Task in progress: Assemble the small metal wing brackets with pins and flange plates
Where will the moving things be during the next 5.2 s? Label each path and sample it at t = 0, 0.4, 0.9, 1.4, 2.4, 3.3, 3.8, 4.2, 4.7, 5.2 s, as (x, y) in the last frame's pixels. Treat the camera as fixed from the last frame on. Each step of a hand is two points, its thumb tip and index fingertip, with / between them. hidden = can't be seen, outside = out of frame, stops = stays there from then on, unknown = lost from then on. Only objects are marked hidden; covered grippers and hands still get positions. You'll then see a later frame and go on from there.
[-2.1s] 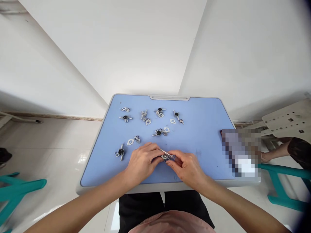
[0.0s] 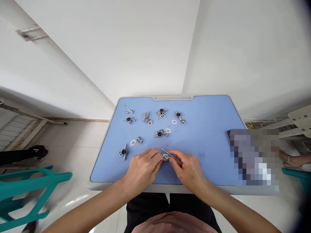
small screwdriver with clear handle: (171, 155) (171, 157) (171, 158) (176, 148) (165, 158) (172, 157) (164, 163) (161, 167) (163, 160) (169, 160)
metal wing bracket with silver flange top: (166, 158) (165, 158) (165, 158) (165, 157) hidden (163, 153) (160, 153) (158, 155) (159, 157) (162, 156)
left hand: (160, 157)/(162, 161) (159, 155)/(161, 159) (159, 155)/(162, 157) (157, 157)/(162, 153) (154, 154)/(157, 158) (155, 150)/(159, 154) (151, 154)/(156, 156) (150, 155)/(155, 161) (151, 157)/(155, 165) (155, 155)/(158, 160)
right hand: (170, 156)/(167, 155) (168, 157)/(166, 156) (168, 158)/(166, 156) (177, 149)/(172, 144) (165, 157)/(162, 160) (170, 156)/(168, 159) (165, 159)/(163, 163) (163, 159)/(163, 165) (161, 158)/(164, 162) (175, 159)/(169, 158)

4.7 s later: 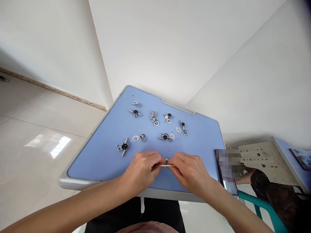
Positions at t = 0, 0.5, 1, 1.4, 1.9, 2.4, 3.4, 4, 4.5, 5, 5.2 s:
small screwdriver with clear handle: (172, 166) (180, 167) (180, 165) (175, 163) (173, 163) (168, 162) (164, 159) (167, 159) (169, 159) stops
metal wing bracket with silver flange top: (166, 161) (168, 161) (165, 160) (164, 159) (165, 159) (164, 159) (161, 158) (163, 159) (165, 160) stops
left hand: (160, 161)/(162, 169) (162, 159)/(163, 165) (157, 156)/(159, 159) (160, 161)/(163, 156) (161, 160)/(165, 157) (162, 158)/(162, 161) (166, 158)/(163, 161) (155, 153)/(151, 155) (161, 160)/(162, 162) stops
right hand: (171, 163)/(170, 168) (187, 167)/(179, 165) (183, 167)/(180, 166) (181, 166)/(175, 164) (179, 165)/(174, 165) (170, 163)/(175, 163) (173, 161)/(176, 164) unknown

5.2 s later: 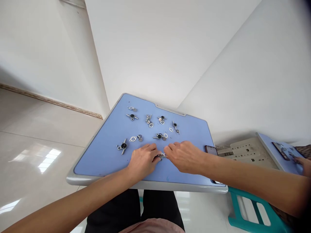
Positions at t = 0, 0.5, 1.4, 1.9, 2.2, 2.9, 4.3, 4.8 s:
small screwdriver with clear handle: (165, 155) (167, 155) (167, 149) (167, 149) (166, 148) (168, 148) (182, 145) (181, 148)
metal wing bracket with silver flange top: (161, 156) (160, 156) (162, 157) (160, 157) (159, 157) (161, 156) (140, 99) (141, 101)
left hand: (157, 155)/(158, 157) (157, 157)/(160, 154) (161, 157)/(165, 156) (162, 156)/(164, 157) (162, 156)/(163, 160) (162, 155)/(163, 155) (145, 101)/(144, 97) (116, 146)/(124, 139)
right hand: (169, 155)/(172, 154) (168, 149)/(172, 157) (168, 153)/(162, 150) (168, 154)/(163, 156) (168, 154)/(162, 155) (167, 154)/(164, 156) (180, 150)/(176, 149) (178, 150)/(176, 144)

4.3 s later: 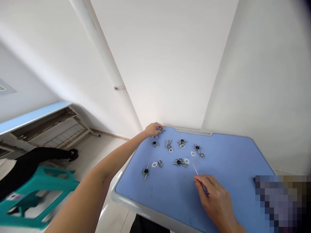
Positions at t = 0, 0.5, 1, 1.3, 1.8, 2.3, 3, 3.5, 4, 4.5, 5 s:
small screwdriver with clear handle: (199, 177) (202, 180) (151, 178) (155, 175) (174, 190) (188, 188) (196, 188) (202, 188) stops
metal wing bracket with black centre: (146, 172) (146, 172) (145, 172) (144, 173) (162, 185) (165, 186) stops
round metal disc with pin: (160, 163) (160, 163) (160, 163) (160, 163) (160, 163) (160, 163) (160, 163) (160, 166) (156, 168) (161, 177) (168, 184)
left hand: (163, 129)/(163, 126) (138, 173)/(144, 166) (138, 172)/(141, 175) (137, 171)/(139, 175) (139, 175)/(141, 179) (152, 179)/(156, 179) (153, 179)/(156, 181) (151, 179)/(155, 180) (150, 170)/(154, 166) (161, 178)/(163, 175) (160, 185)/(164, 181)
right hand: (199, 183)/(196, 181) (197, 183)/(196, 174) (143, 179)/(149, 167) (149, 175)/(151, 175) (169, 186)/(168, 189) (184, 188)/(183, 186) (161, 167)/(163, 165) (161, 167)/(160, 166) (159, 169)/(158, 170) (165, 180)/(162, 178) (173, 186)/(170, 187)

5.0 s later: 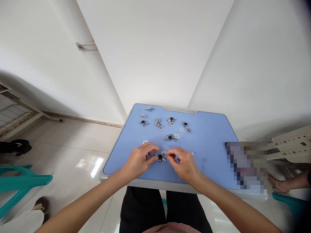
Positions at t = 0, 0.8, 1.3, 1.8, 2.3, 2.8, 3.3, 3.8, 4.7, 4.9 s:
left hand: (157, 156)/(160, 152) (159, 157)/(160, 156) (159, 157)/(160, 156) (154, 156)/(157, 152) (149, 151)/(151, 152) (139, 142)/(138, 144) (133, 144)/(133, 144) (143, 145)/(145, 143) (152, 148)/(154, 148) (156, 153)/(151, 152)
right hand: (169, 154)/(166, 156) (169, 158)/(165, 162) (167, 158)/(164, 163) (169, 158)/(166, 160) (172, 156)/(168, 157) (168, 148)/(164, 151) (144, 143)/(143, 144) (147, 140)/(146, 142) (163, 149)/(162, 150) (163, 151)/(162, 152)

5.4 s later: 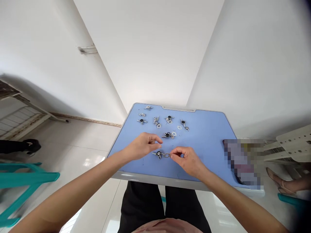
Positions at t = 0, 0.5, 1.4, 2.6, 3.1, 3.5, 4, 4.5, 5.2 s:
oval silver flange plate: (167, 155) (161, 154) stops
left hand: (162, 148)/(162, 147) (154, 155)/(159, 152) (159, 156)/(160, 154) (158, 155)/(160, 155) (157, 155)/(161, 156) (157, 155)/(160, 156) (157, 154)/(159, 157) (156, 155)/(162, 155) (157, 154)/(162, 155)
right hand: (171, 155)/(170, 159) (166, 154)/(164, 159) (166, 151)/(167, 154) (168, 149)/(165, 154) (166, 150)/(165, 153) (164, 150)/(162, 150) (163, 149)/(161, 151) (163, 150)/(156, 143) (167, 148)/(166, 150)

